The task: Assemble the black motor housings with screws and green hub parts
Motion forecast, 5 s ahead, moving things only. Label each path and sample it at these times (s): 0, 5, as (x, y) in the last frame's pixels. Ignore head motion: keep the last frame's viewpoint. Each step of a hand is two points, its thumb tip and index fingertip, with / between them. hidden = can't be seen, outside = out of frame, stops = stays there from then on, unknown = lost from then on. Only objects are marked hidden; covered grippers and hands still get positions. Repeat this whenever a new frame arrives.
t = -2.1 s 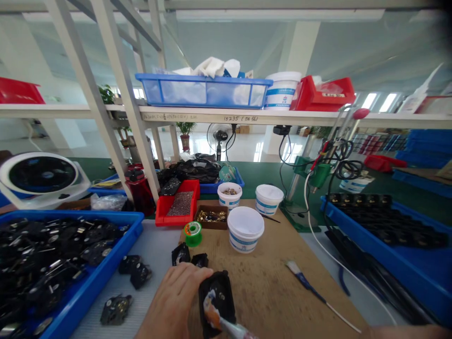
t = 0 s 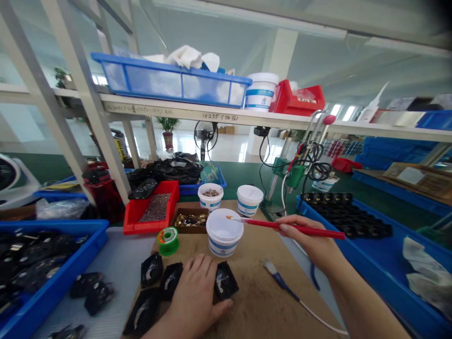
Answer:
red-handled brush: (293, 228) (255, 225)
black motor housing: (225, 282) (234, 268)

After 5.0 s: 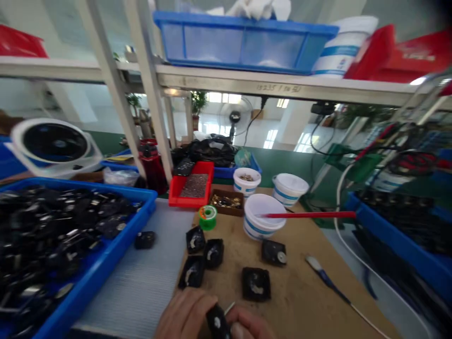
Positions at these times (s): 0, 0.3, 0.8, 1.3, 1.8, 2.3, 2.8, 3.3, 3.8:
black motor housing: (256, 284) (254, 286) (255, 284) (252, 282) (259, 274) (267, 264) (277, 254) stops
black motor housing: (213, 252) (213, 252) (213, 252) (213, 252) (213, 252) (213, 252) (231, 276) (234, 267) (234, 267)
black cover plate with metal hub: hidden (263, 288) (263, 283) (255, 283) (263, 273) (271, 263) (279, 254) stops
black cover plate with metal hub: (145, 240) (145, 240) (145, 240) (145, 240) (145, 240) (145, 240) (149, 243) (156, 248) (222, 323)

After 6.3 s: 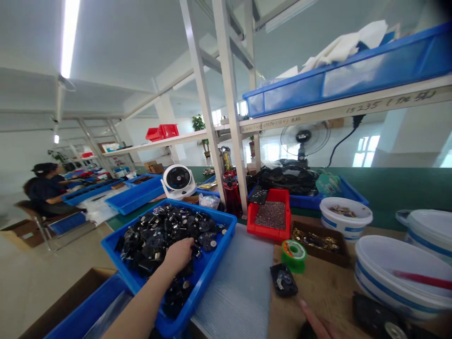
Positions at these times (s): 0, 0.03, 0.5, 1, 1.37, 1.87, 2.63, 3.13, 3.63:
black motor housing: (288, 317) (288, 317) (288, 317) (288, 317) outside outside hidden hidden outside
black motor housing: (283, 280) (283, 280) (283, 280) (283, 280) (283, 280) (283, 280) (280, 280) outside (323, 335)
black cover plate with metal hub: hidden hidden hidden hidden hidden hidden hidden (224, 273) outside
left hand: (200, 247)/(198, 242) (199, 247)/(197, 241) (276, 327)/(275, 323) outside outside/(328, 324) outside (205, 244)/(205, 239) (222, 265)/(224, 263) outside

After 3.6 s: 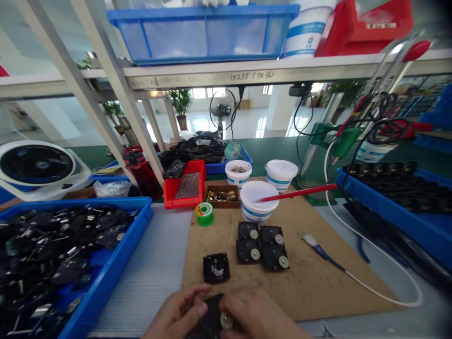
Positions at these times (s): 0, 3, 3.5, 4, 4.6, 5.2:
corded tool with green tip: (320, 250) (257, 331) (276, 332) (274, 312) (260, 324) (260, 331)
black motor housing: (216, 267) (225, 316) (233, 314) (231, 312) (228, 310) (226, 319)
black cover plate with metal hub: (215, 317) (231, 318) (239, 319) (236, 316) (233, 313) (232, 321)
left hand: (202, 301)/(210, 288) (229, 318)/(225, 291) (236, 319)/(233, 290) unknown
right hand: (225, 336)/(221, 313) outside/(247, 311) outside/(255, 299) (265, 329)/(255, 298) (261, 336)/(250, 304) outside/(253, 313)

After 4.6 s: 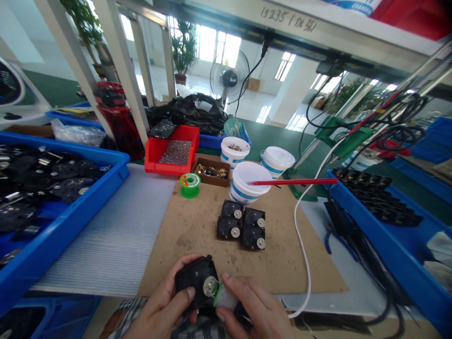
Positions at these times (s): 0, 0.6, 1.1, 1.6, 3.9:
corded tool with green tip: (229, 299) (226, 303) (227, 304) (238, 305) (225, 282)
black motor housing: (196, 282) (194, 291) (195, 293) (196, 280) (193, 259)
black cover plate with metal hub: (201, 283) (199, 292) (199, 294) (201, 282) (197, 261)
left hand: (193, 283)/(196, 261) (205, 316)/(198, 263) (201, 312)/(194, 265) (199, 279)/(196, 259) (197, 248)/(197, 233)
right hand: (227, 310)/(221, 279) (228, 311)/(222, 286) (229, 307)/(222, 284) (231, 306)/(224, 294) (223, 278)/(221, 291)

